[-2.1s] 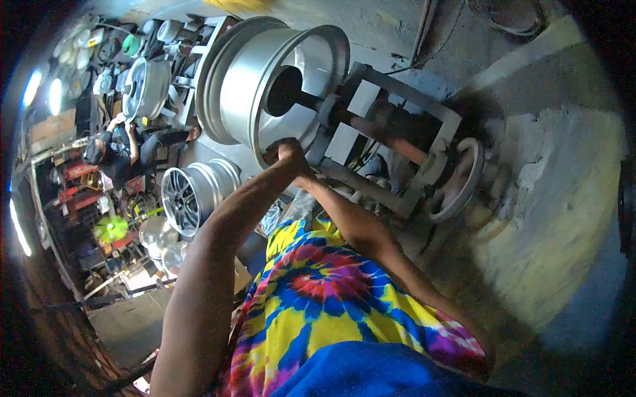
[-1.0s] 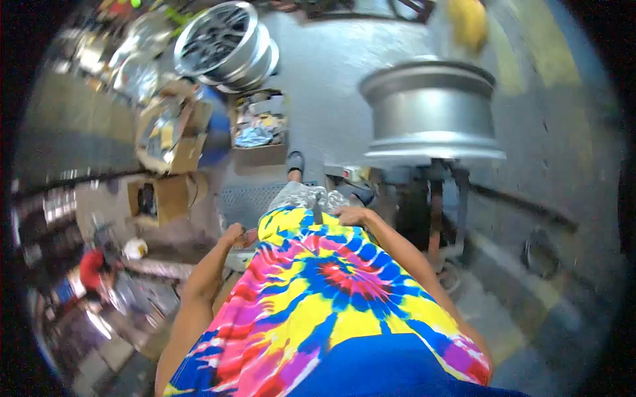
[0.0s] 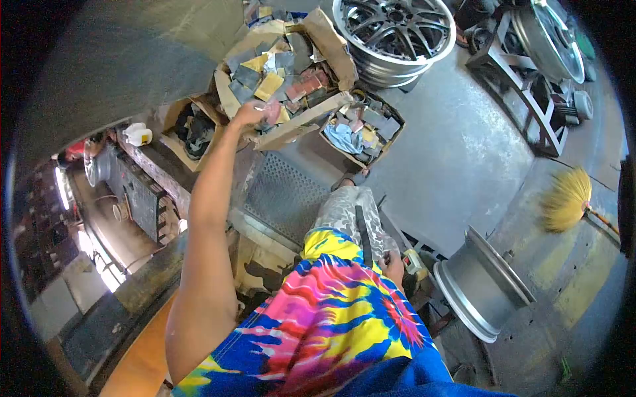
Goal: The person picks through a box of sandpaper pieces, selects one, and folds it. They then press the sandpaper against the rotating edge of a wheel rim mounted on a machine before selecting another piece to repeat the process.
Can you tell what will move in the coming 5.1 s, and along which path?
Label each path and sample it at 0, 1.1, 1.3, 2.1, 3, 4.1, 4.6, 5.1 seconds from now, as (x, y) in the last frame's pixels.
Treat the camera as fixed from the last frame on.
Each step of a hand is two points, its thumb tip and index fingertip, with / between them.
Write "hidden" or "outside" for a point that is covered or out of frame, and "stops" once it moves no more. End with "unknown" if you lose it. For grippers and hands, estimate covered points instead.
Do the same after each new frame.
gray sandpaper with white stripe: hidden hidden (289, 84) (289, 84) (289, 84) (311, 90) (300, 105) (355, 175)
large gray sandpaper sheet: hidden hidden hidden hidden (281, 84) (259, 76) stops
pink triangular sanding pad: hidden (280, 92) (308, 91) stops
left hand: (268, 110)/(263, 105) (296, 110)/(295, 107) (268, 96)/(266, 98) (272, 81)/(266, 81) (268, 97)/(267, 98) (316, 92)/(307, 94) (290, 103)/(288, 101) (336, 160)/(337, 158)
right hand: (382, 260)/(388, 257) (386, 253)/(386, 253) (388, 251)/(387, 253) (385, 249)/(383, 250) (387, 245)/(385, 245) (383, 244)/(382, 244) (385, 230)/(382, 230) (358, 177)/(356, 182)

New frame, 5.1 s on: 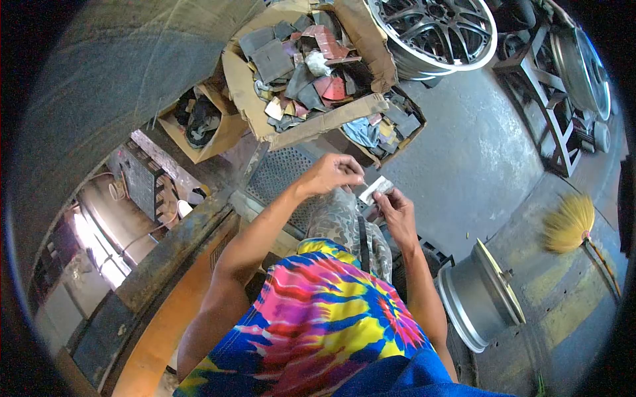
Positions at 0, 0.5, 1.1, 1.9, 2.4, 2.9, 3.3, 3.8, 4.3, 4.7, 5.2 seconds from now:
gray sandpaper with white stripe: (376, 191) (384, 208) (393, 177) (382, 173) (385, 181) (393, 183) (395, 200) (392, 196) (394, 156) (398, 168) (400, 175)
left hand: (357, 173)/(358, 169) (308, 96)/(301, 90) (329, 114)/(330, 115) (375, 158)/(378, 156) (376, 172)/(372, 170) (366, 130)/(365, 131) (355, 81)/(347, 90) (315, 67)/(313, 69) (371, 150)/(370, 151) (385, 162)/(387, 165) (389, 169)/(389, 173)
right hand: (379, 193)/(375, 197) (391, 210)/(390, 213) (396, 181)/(392, 183) (389, 178)/(391, 178) (395, 182)/(397, 178) (399, 183)/(396, 190) (401, 201)/(404, 209) (398, 197)/(401, 205) (406, 161)/(399, 170) (409, 173)/(413, 178) (415, 179)/(426, 171)

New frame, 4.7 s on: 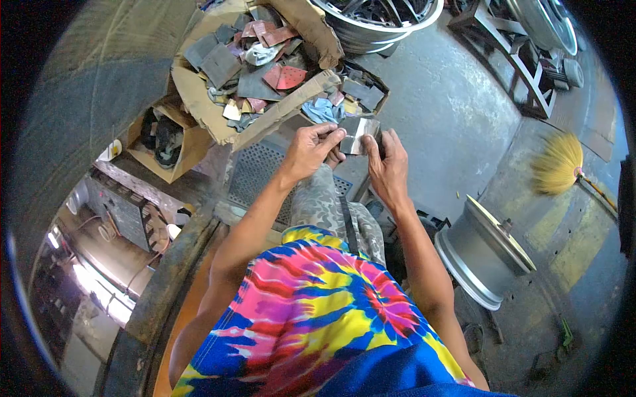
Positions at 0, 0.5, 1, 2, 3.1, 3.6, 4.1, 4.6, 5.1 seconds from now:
gray sandpaper with white stripe: (358, 136) (362, 143) (361, 142) (359, 144) (366, 154) (365, 155) (380, 157) (378, 164) (373, 163)
pink triangular sanding pad: (289, 77) (289, 77) (289, 77) (289, 77) (289, 77) (289, 77) (267, 86) (256, 90) (250, 93)
left hand: (343, 133)/(346, 136) (348, 139)/(351, 144) (346, 139)/(351, 141) (349, 141)/(351, 144) (349, 146)/(353, 149) (353, 148)/(354, 143) (303, 63)/(299, 50) (306, 65)/(308, 53) (229, 107)/(231, 102)
right hand: (370, 138)/(376, 142) (378, 143)/(388, 132) (376, 139)/(385, 128) (374, 143)/(381, 132) (388, 147)/(389, 147) (376, 142)/(381, 137) (379, 157)/(378, 153) (376, 164)/(377, 162) (373, 164)/(375, 162)

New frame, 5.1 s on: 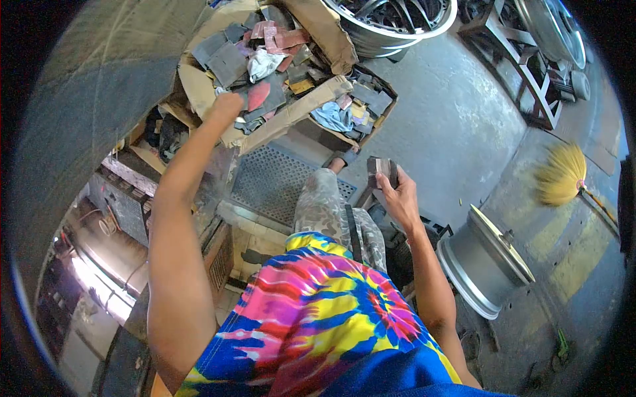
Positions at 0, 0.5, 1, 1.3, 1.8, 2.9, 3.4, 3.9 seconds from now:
gray sandpaper with white stripe: (382, 173) (381, 173) (385, 181) (386, 180) (384, 176) (385, 184) stops
left hand: (236, 108)/(238, 104) (309, 70)/(312, 52) (287, 55)/(288, 44) (234, 61)/(226, 53) (283, 59)/(274, 38) (225, 55)/(216, 48) (323, 79)/(310, 76) (291, 74)/(286, 77)
right hand: (381, 175)/(384, 172) (379, 176)/(383, 173) (384, 183)/(388, 182) (385, 181)/(389, 180) (384, 178)/(386, 176) (385, 185)/(390, 182) stops

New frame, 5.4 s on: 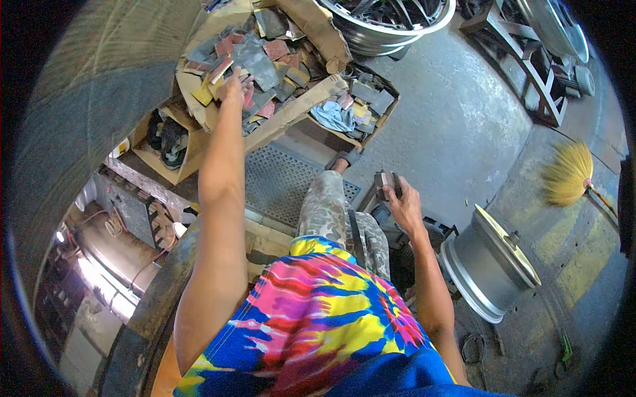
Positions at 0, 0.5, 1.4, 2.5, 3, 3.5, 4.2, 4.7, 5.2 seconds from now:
gray sandpaper with white stripe: (387, 186) (384, 186) (384, 188) (379, 176) (385, 188) (340, 112) (398, 200) (454, 298) (470, 319)
dark square sandpaper piece: hidden hidden hidden (345, 153) (366, 182) (323, 115) (383, 199) (448, 300) (466, 318)
left hand: (239, 68)/(242, 74) (248, 83)/(249, 77) (251, 64)/(244, 65) (336, 142)/(340, 137) (277, 82)/(263, 83) (259, 84)/(255, 85) (361, 191)/(381, 191) (452, 290)/(463, 289) (466, 314)/(476, 314)
right hand: (389, 187)/(393, 183) (384, 188)/(390, 181) (381, 190)/(388, 189) (376, 180)/(380, 177) (387, 191)/(392, 192) (337, 122)/(344, 111) (401, 205)/(401, 186) (456, 303)/(455, 292) (458, 323)/(468, 319)

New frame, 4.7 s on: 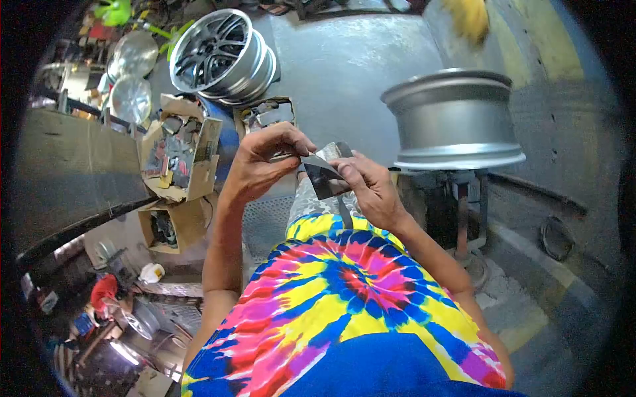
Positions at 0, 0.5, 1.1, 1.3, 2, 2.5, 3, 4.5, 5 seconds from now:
gray sandpaper with white stripe: (331, 169) (420, 186) (427, 187) (437, 170) (448, 177) (459, 164) (472, 152) hidden hidden
dark square sandpaper piece: (321, 176) (402, 186) (413, 190) (394, 158) (449, 173) (459, 164) (472, 152) hidden hidden
left hand: (305, 162)/(311, 149) (389, 179)/(398, 167) (411, 204)/(406, 189) (394, 156)/(394, 155) (442, 171)/(437, 167) (457, 171)/(469, 151) (452, 159)/(472, 149) (430, 155)/(436, 148) (429, 153)/(443, 143)
right hand: (346, 174)/(339, 166) (409, 202)/(418, 188) (429, 193)/(433, 188) (444, 179)/(451, 163) (451, 187)/(462, 165) (466, 177)/(468, 165) (470, 165)/(469, 156) (448, 159)/(444, 154) (448, 158)/(446, 154)

